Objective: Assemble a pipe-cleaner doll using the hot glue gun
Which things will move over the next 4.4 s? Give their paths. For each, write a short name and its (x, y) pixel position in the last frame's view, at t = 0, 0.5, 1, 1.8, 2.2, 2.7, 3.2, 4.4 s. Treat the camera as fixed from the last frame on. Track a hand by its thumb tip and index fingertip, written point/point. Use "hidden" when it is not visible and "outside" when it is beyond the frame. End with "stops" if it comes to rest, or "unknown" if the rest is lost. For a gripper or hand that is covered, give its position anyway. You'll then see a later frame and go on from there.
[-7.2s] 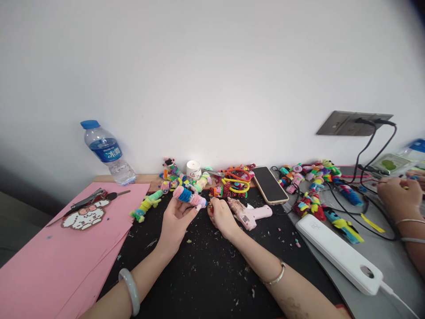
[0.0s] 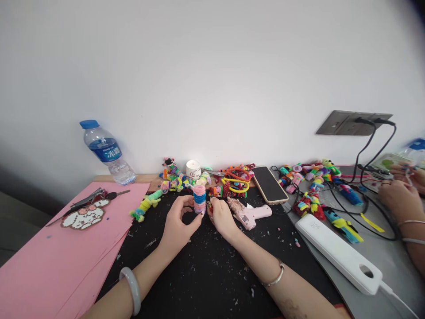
pink and blue pipe-cleaner doll: (199, 199) (198, 198) (199, 199) (194, 195) (193, 193) (198, 192) (195, 193) (192, 194)
red lighter: hidden hidden (209, 207) (216, 207) (217, 203) (218, 206) (217, 207) (211, 208)
left hand: (200, 213)/(197, 200) (198, 212)/(195, 200) (199, 212)/(196, 201) (198, 207)/(193, 195) (196, 204)/(194, 193) (196, 204)/(195, 195) (198, 207)/(194, 197) (199, 207)/(195, 195)

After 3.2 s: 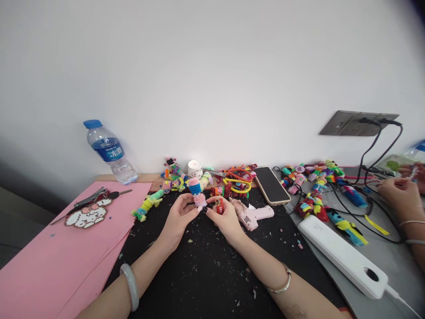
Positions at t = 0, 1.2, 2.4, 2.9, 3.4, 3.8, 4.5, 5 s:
right hand: (205, 209)/(207, 203) (215, 198)/(216, 216) (214, 197)/(215, 216) (214, 200)/(215, 215) (215, 194)/(215, 218) (214, 198)/(215, 216) stops

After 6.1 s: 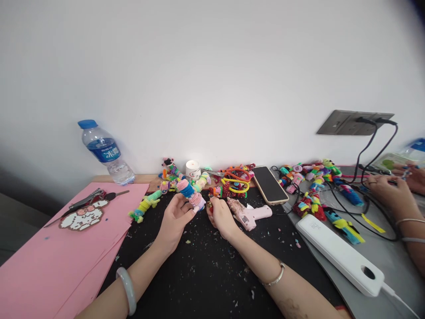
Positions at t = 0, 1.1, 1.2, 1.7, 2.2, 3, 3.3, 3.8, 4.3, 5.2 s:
pink and blue pipe-cleaner doll: (191, 195) (196, 197) (197, 197) (198, 197) (198, 197) (199, 196) (198, 196) (194, 194) (193, 193) (166, 185)
left hand: (198, 207)/(192, 196) (201, 211)/(196, 198) (201, 211)/(196, 198) (201, 211)/(195, 199) (200, 212)/(195, 199) (199, 211)/(194, 199) (200, 211)/(195, 199) (197, 206)/(194, 196) (196, 205)/(194, 196) (176, 193)/(172, 187)
right hand: (212, 198)/(212, 214) (213, 198)/(213, 213) (213, 198)/(213, 213) (213, 198)/(214, 213) (213, 198)/(214, 213) (212, 198)/(213, 214) (213, 196)/(214, 213) (212, 195)/(213, 215) (206, 205)/(207, 202) (205, 225)/(203, 231)

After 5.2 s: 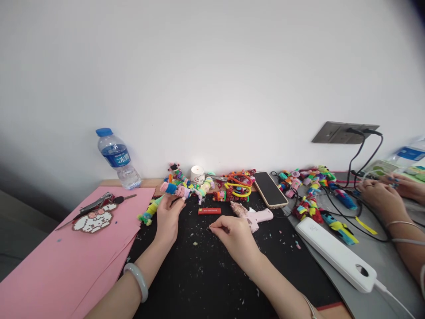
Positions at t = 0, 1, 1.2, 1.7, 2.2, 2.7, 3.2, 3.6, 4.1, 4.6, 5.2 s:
pink and blue pipe-cleaner doll: (175, 190) (177, 190) (178, 190) (182, 190) stops
left hand: (184, 197)/(180, 191) (186, 197)/(182, 193) (187, 198)/(183, 193) (189, 198)/(186, 191) stops
right hand: (213, 227)/(211, 232) (213, 226)/(219, 236) (207, 222)/(213, 232) (215, 221)/(220, 233) (219, 215)/(222, 242) (233, 211)/(247, 264) (261, 258)/(247, 269) (259, 255)/(245, 266) (208, 227)/(203, 235) (209, 225)/(205, 237) (213, 226)/(206, 228)

